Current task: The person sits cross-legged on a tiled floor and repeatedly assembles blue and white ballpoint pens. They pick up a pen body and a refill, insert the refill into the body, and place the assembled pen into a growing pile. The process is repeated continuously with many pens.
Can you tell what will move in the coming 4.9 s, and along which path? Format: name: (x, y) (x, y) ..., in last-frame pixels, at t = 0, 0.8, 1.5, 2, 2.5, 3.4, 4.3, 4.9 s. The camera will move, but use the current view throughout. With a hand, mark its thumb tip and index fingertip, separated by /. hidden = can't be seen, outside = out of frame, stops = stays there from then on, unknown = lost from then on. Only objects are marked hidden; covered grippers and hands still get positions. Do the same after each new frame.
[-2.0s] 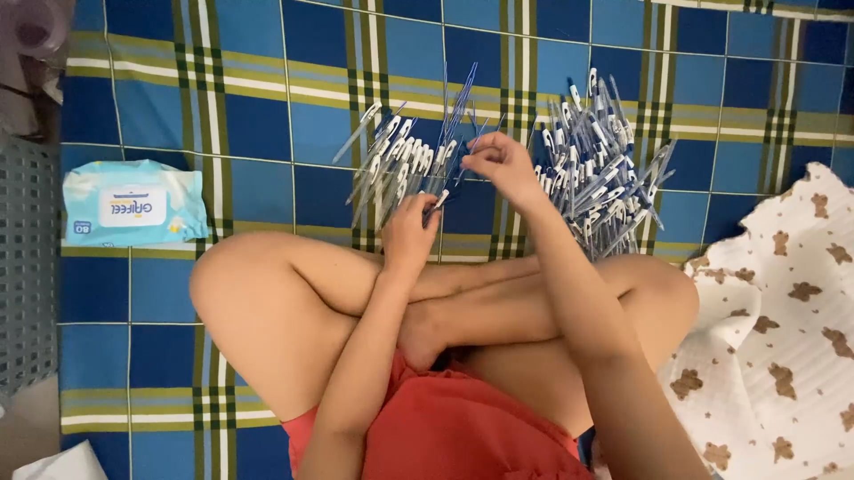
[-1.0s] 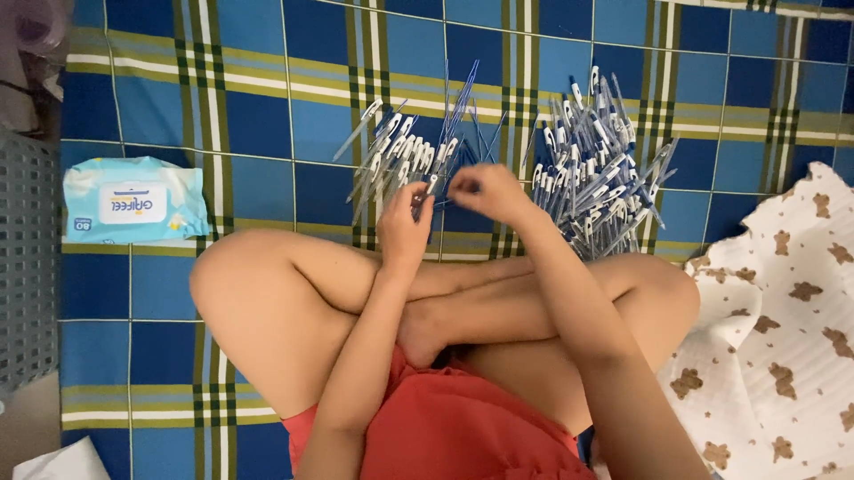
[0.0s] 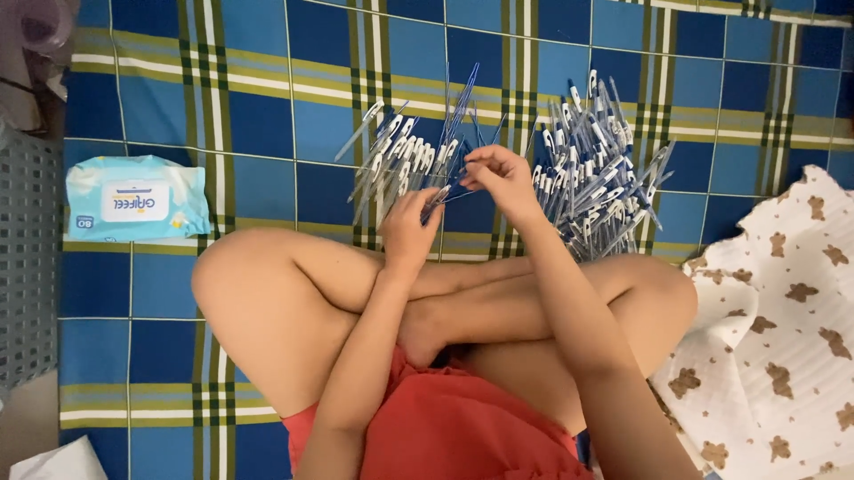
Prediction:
clear pen with white clip: (435, 201) (434, 201) (440, 201) (475, 190) hidden hidden hidden hidden
thin blue ink refill: (496, 135) (496, 135) (496, 135) (496, 135) (496, 135) (496, 135) (442, 199) (442, 199)
left hand: (442, 202)/(438, 191) (443, 202)/(437, 190) (446, 207)/(441, 194) (457, 207)/(447, 187) (435, 206)/(435, 197) (438, 202)/(435, 201) (415, 182)/(416, 179) (422, 184)/(424, 180)
right hand: (468, 166)/(464, 158) (473, 168)/(473, 168) (461, 181)/(458, 180) (479, 156)/(479, 150) (547, 164)/(554, 160) (522, 159)/(522, 154) (451, 218)/(445, 192) (445, 220)/(440, 191)

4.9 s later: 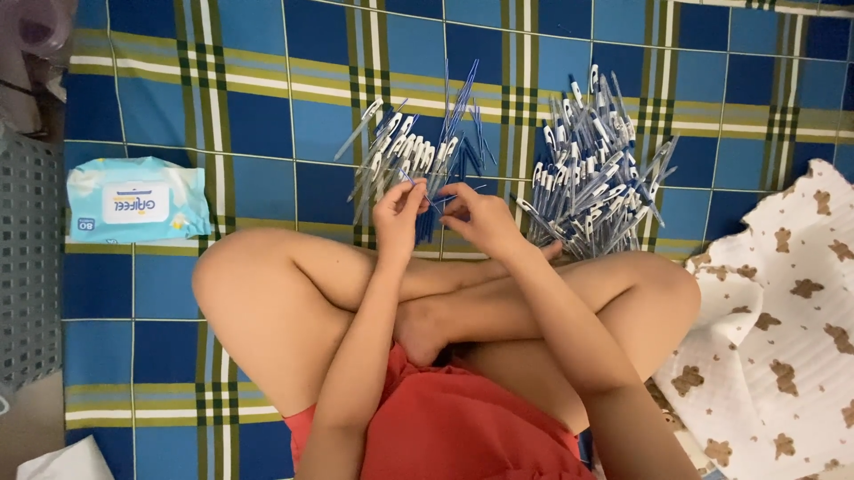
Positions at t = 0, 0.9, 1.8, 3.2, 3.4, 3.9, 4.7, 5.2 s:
clear pen with white clip: (414, 191) (416, 207) (446, 202) (438, 194) (438, 194) (442, 197) (441, 195) (593, 113)
thin blue ink refill: (442, 200) (448, 201) (467, 186) hidden hidden hidden hidden hidden
left hand: (422, 184)/(424, 181) (414, 220)/(410, 207) (440, 217)/(447, 199) (431, 208)/(437, 191) (431, 209)/(438, 192) (436, 212)/(444, 195) (438, 210)/(442, 193) (430, 200)/(419, 191)
right hand: (446, 221)/(440, 192) (461, 194)/(472, 154) (479, 169)/(507, 127) (475, 155)/(469, 152) (475, 153)/(468, 151) (473, 165)/(463, 150) (453, 169)/(448, 158) (589, 140)/(587, 111)

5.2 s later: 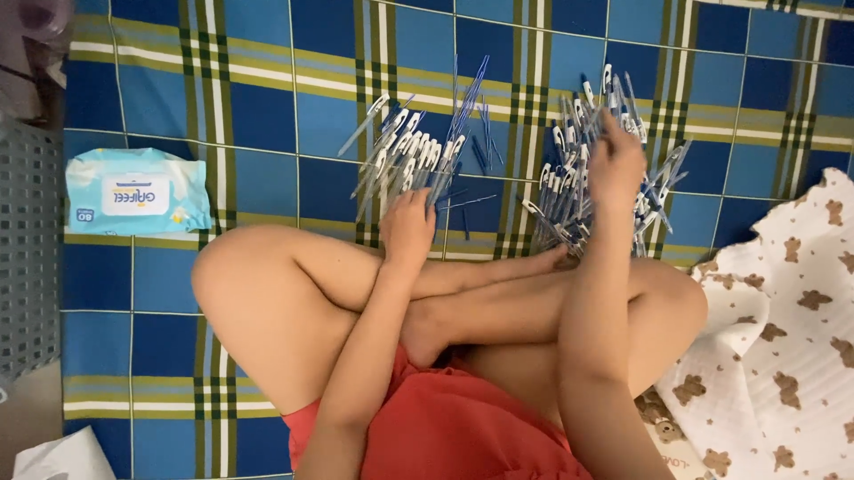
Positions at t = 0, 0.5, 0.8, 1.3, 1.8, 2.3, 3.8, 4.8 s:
clear pen with white clip: hidden hidden hidden (423, 179) (429, 177) (430, 179) (435, 179) (443, 184)
thin blue ink refill: hidden (487, 142) (487, 142) (485, 145) (460, 180) (470, 172) (487, 146) hidden
left hand: (436, 198)/(425, 188) (438, 187)/(433, 171) (435, 187)/(437, 173) (431, 185)/(436, 181) (446, 182)/(448, 175) (444, 179)/(442, 175) (447, 181)/(442, 161) (450, 193)/(447, 171)
right hand: (601, 142)/(601, 112) (499, 151)/(494, 142) (493, 160)/(494, 147) (489, 159)/(491, 156) (455, 182)/(454, 180) (462, 170)/(464, 165) (480, 150)/(479, 138) (483, 141)/(475, 132)

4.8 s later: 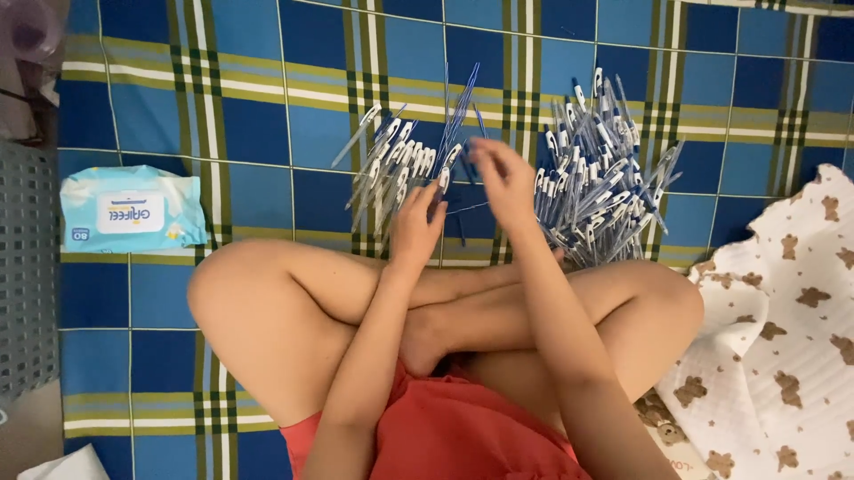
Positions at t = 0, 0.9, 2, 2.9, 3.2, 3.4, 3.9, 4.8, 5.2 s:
clear pen with white clip: (438, 193) (444, 192) (465, 191) hidden hidden hidden hidden hidden hidden
clear pen with white clip: hidden hidden hidden hidden hidden (402, 189) (413, 186) (422, 188) (424, 186)
thin blue ink refill: (467, 208) (467, 208) (467, 208) (459, 205) (460, 195) (460, 189) (460, 171) (487, 170) (480, 169)
left hand: (445, 202)/(442, 180) (440, 204)/(441, 185) (451, 205)/(446, 186) (400, 197)/(386, 189) (400, 190)/(390, 194) (407, 184)/(405, 187) (430, 190)/(428, 186) (439, 191)/(438, 186) (439, 191)/(440, 185)
right hand: (476, 151)/(468, 142) (480, 156)/(470, 153) (470, 156)/(466, 155) (449, 209)/(447, 208) (482, 143)/(476, 133) (466, 144)/(465, 131) (481, 159)/(476, 154) (500, 143)/(476, 165) (497, 143)/(477, 164)

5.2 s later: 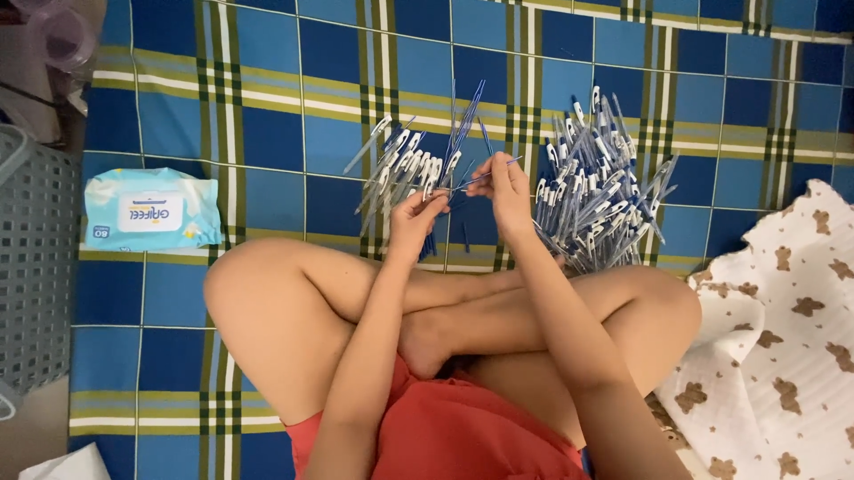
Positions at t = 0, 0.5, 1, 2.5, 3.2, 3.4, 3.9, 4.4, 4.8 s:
clear pen with white clip: (431, 193) (431, 194) (438, 195) (441, 203) (440, 202) (442, 201) (446, 207) stops
small blue pen plunger: hidden hidden hidden (487, 173) (463, 183) (465, 181) (468, 188) (464, 192) hidden
left hand: (446, 198)/(446, 192) (445, 199)/(446, 193) (448, 199)/(449, 194) (451, 202)/(451, 200) (448, 201)/(450, 197) (450, 204)/(451, 197) (454, 209)/(455, 202) (453, 209)/(457, 206) (457, 212)/(452, 200)
right hand: (501, 152)/(482, 172) (496, 153)/(476, 170) (472, 163)/(465, 174) (482, 182)/(489, 167) (466, 182)/(466, 174) (473, 173)/(469, 176) (468, 173)/(471, 185) (465, 176)/(462, 192) (445, 194)/(444, 170)

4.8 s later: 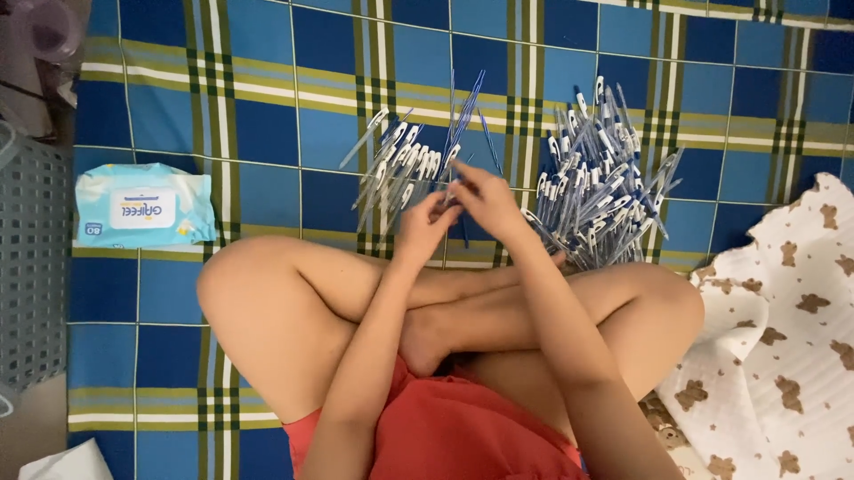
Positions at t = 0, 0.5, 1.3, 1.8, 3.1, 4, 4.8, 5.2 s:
clear pen with white clip: (450, 200) (600, 152) hidden hidden hidden hidden hidden hidden
clear pen with white clip: hidden hidden (423, 191) (434, 198) (440, 196) (435, 193) (445, 197) (458, 200)
thin blue ink refill: (490, 140) (490, 140) (482, 152) (473, 166) (464, 186) hidden hidden hidden
small blue pen plunger: hidden hidden hidden hidden hidden (458, 205) (475, 179) (481, 175)
left hand: (459, 208)/(454, 195) (371, 151)/(367, 152) (435, 188)/(436, 180) (446, 200)/(444, 195) (437, 197)/(440, 195) (433, 193)/(434, 191) (445, 198)/(446, 195) (459, 203)/(462, 198)
right hand: (446, 189)/(445, 164) (573, 168)/(611, 143) (498, 172)/(503, 163) (462, 177)/(463, 173) (476, 166)/(508, 120) (459, 213)/(461, 205) (487, 172)/(480, 169) (484, 165)/(481, 150)

